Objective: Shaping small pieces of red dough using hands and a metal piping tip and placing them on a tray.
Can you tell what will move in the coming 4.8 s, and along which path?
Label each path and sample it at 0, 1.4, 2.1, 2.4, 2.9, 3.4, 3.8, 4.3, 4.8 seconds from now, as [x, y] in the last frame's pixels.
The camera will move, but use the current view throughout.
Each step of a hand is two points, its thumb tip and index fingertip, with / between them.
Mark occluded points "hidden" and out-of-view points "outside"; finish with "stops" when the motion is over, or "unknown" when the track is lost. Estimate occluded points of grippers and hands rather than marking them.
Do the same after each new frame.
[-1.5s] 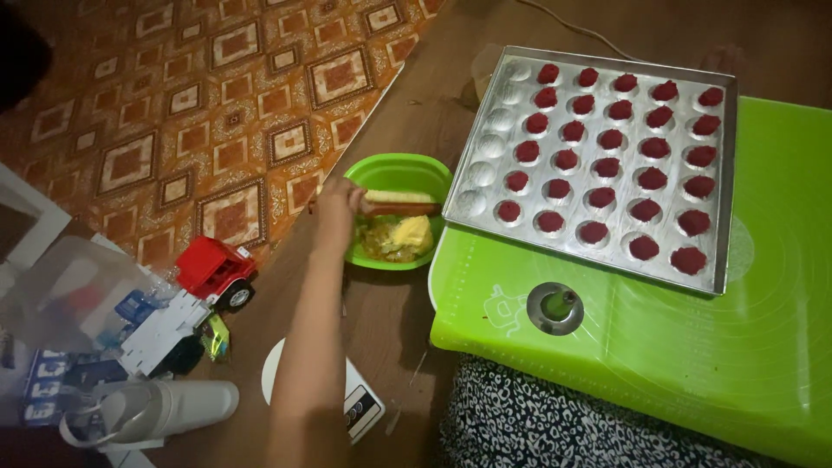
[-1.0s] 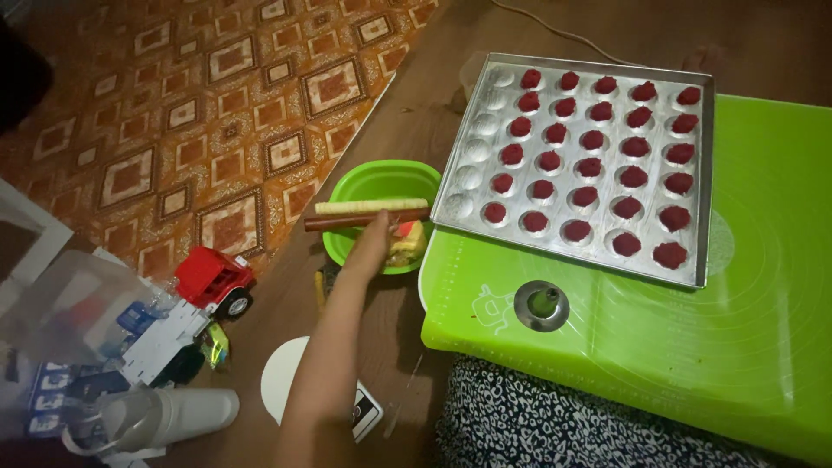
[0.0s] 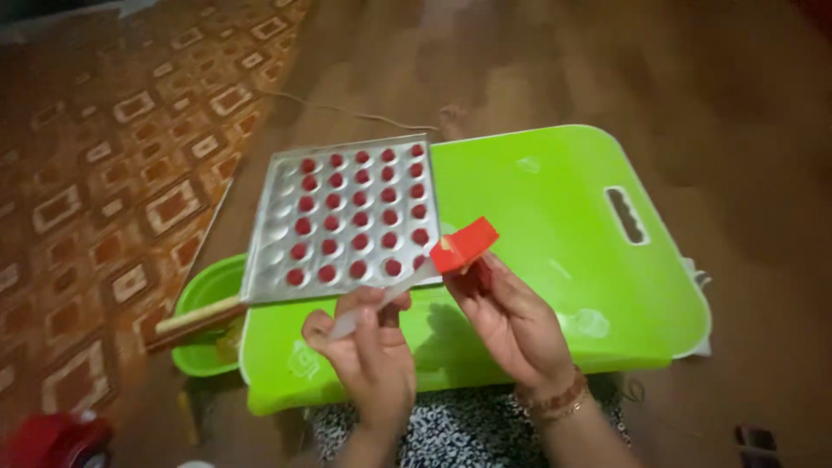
red silicone spatula with clear handle: [422, 273] [209, 369] stops
lump of red dough: [471, 274] [490, 282] [488, 312] [506, 307] [525, 310] [531, 314] [511, 305] [527, 307] [535, 302]
left hand: [372, 315]/[334, 319] [156, 374]/[138, 371] [483, 323]/[472, 301] [492, 321]/[505, 286] [526, 334]/[522, 289] [520, 323]/[533, 296] [522, 318]/[500, 286] [540, 355]/[548, 314] [539, 325]/[522, 284]
right hand: [493, 274]/[465, 238] [494, 302]/[501, 269] [492, 326]/[517, 256] [518, 321]/[547, 254] [524, 315]/[515, 284] [531, 328]/[536, 280] [525, 333]/[518, 293] [545, 314]/[527, 289] [542, 302]/[534, 289]

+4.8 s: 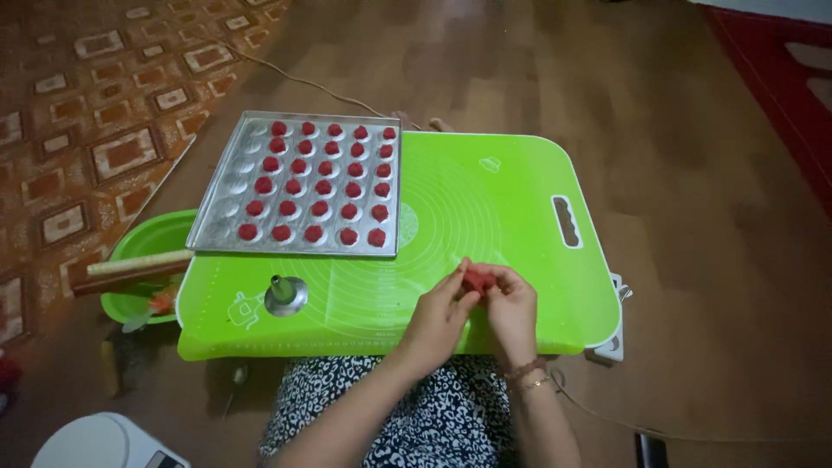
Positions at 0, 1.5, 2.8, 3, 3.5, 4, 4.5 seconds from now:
lump of red dough: [478, 281] [497, 276] [490, 272] [497, 283] [471, 265] stops
left hand: [478, 297]/[469, 262] [483, 269]/[484, 253] [466, 285]/[469, 268] [461, 277]/[464, 263] [457, 261]/[470, 252] [469, 280]/[488, 258] [482, 266]/[469, 235]
right hand: [485, 284]/[480, 270] [500, 278]/[487, 263] [494, 268]/[490, 263] [535, 235]/[517, 276] [486, 272]/[467, 242] [478, 286]/[476, 239] [483, 275]/[467, 264]

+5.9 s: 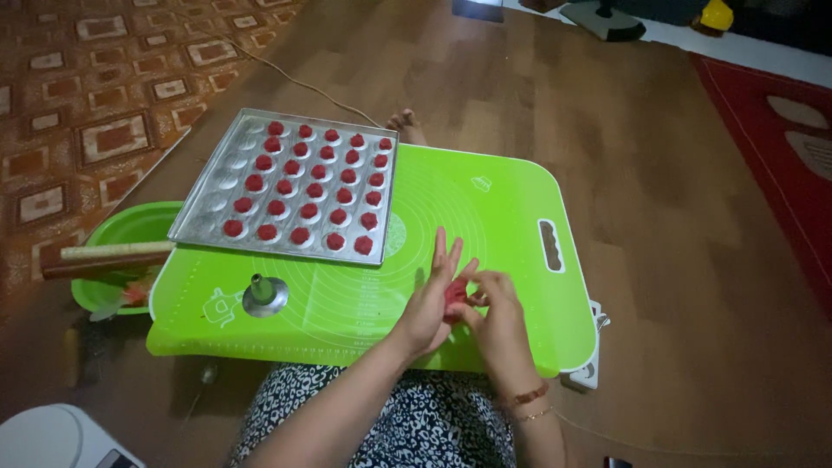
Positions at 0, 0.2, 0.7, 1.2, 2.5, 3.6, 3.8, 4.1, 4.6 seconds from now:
lump of red dough: [455, 300] [454, 302] [450, 310] hidden hidden [504, 325] [501, 316] [498, 304] [493, 285]
left hand: [442, 250]/[437, 228] [443, 250]/[428, 219] [451, 266]/[432, 227] [445, 253]/[425, 225] [449, 256]/[465, 279] [506, 315]/[534, 249] [509, 297]/[524, 232] [475, 252]/[457, 195] [480, 270]/[482, 210]
right hand: [446, 308]/[464, 278] [445, 307]/[446, 287] [444, 321]/[439, 300] [446, 306]/[444, 291] [456, 309]/[464, 290] [551, 290]/[534, 239] [528, 294]/[533, 248] [504, 349]/[481, 321] [510, 336]/[490, 303]

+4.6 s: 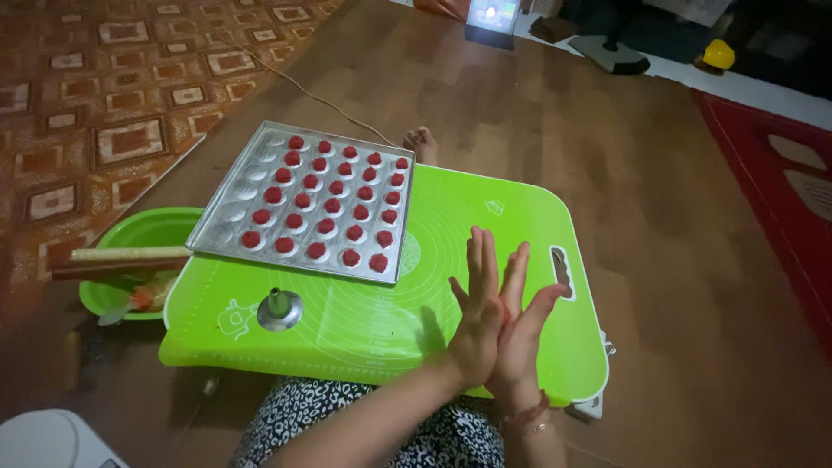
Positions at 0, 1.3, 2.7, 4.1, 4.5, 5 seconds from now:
lump of red dough: [504, 313] [481, 327] hidden [472, 330] [496, 345] [499, 349]
left hand: [498, 301]/[499, 239] [438, 253]/[449, 224] [487, 282]/[512, 236] [477, 287]/[406, 241] [479, 315]/[455, 241] [484, 293]/[461, 234]
right hand: [518, 365]/[497, 329] [500, 285]/[489, 241] [517, 312]/[500, 269] [506, 287]/[463, 279] [568, 325]/[534, 265] [536, 357]/[536, 269]

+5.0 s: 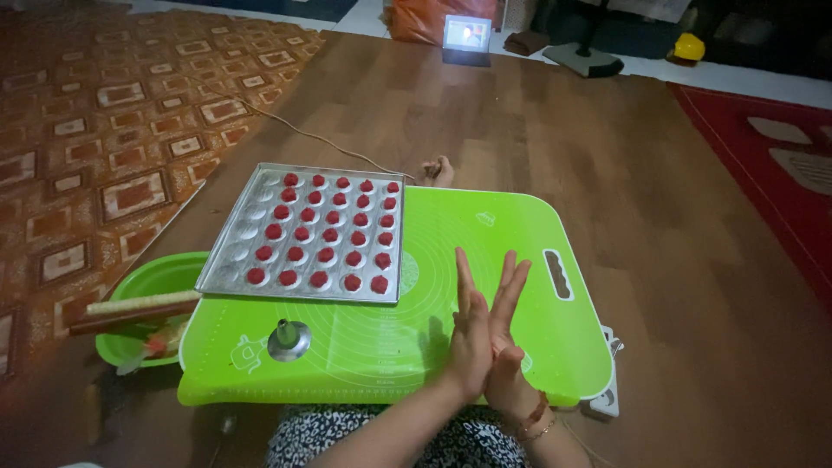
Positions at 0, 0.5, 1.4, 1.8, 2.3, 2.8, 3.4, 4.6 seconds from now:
lump of red dough: [494, 351] [491, 339] [496, 323] [499, 317] [478, 327] [459, 335] hidden hidden
left hand: [475, 299]/[448, 245] [471, 272]/[452, 237] [491, 299]/[468, 244] [486, 277]/[460, 241] [475, 270]/[443, 245] [425, 278]/[437, 255] [483, 277]/[461, 242] [487, 280]/[452, 241]
right hand: [525, 354]/[520, 271] [553, 348]/[504, 268] [520, 416]/[503, 366] [535, 372]/[510, 312] [489, 284]/[497, 256] [478, 298]/[501, 246] [552, 389]/[506, 298] [545, 318]/[495, 262]

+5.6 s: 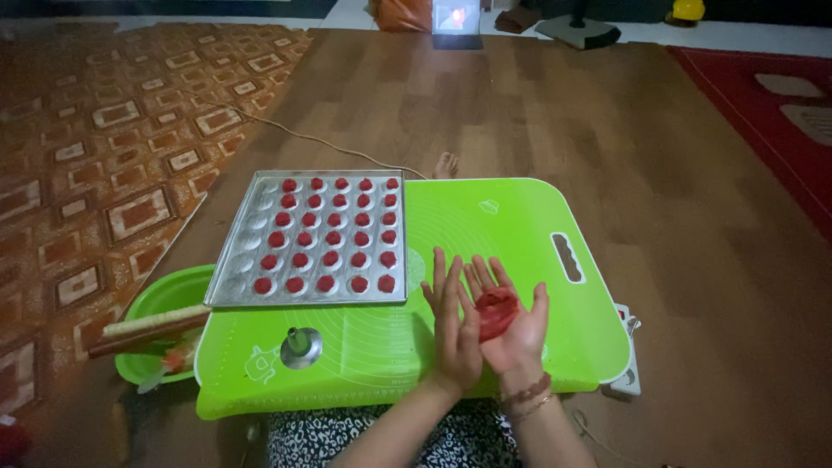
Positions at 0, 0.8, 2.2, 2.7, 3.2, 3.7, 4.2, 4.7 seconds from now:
lump of red dough: [495, 313] hidden [460, 309] [465, 306] [474, 313] [482, 320] [490, 326] [483, 303]
left hand: [469, 307]/[462, 258] [439, 247]/[446, 220] [458, 276]/[426, 238] [462, 264]/[436, 251] [493, 299]/[456, 245] [530, 286]/[484, 228] [402, 247]/[391, 227] [297, 328]/[270, 318]
right hand: [544, 285]/[491, 259] [463, 319]/[464, 261] [482, 299]/[474, 257] [505, 290]/[511, 236] [519, 269]/[498, 235] [533, 281]/[474, 254] [496, 275]/[478, 270] [485, 310]/[492, 295]

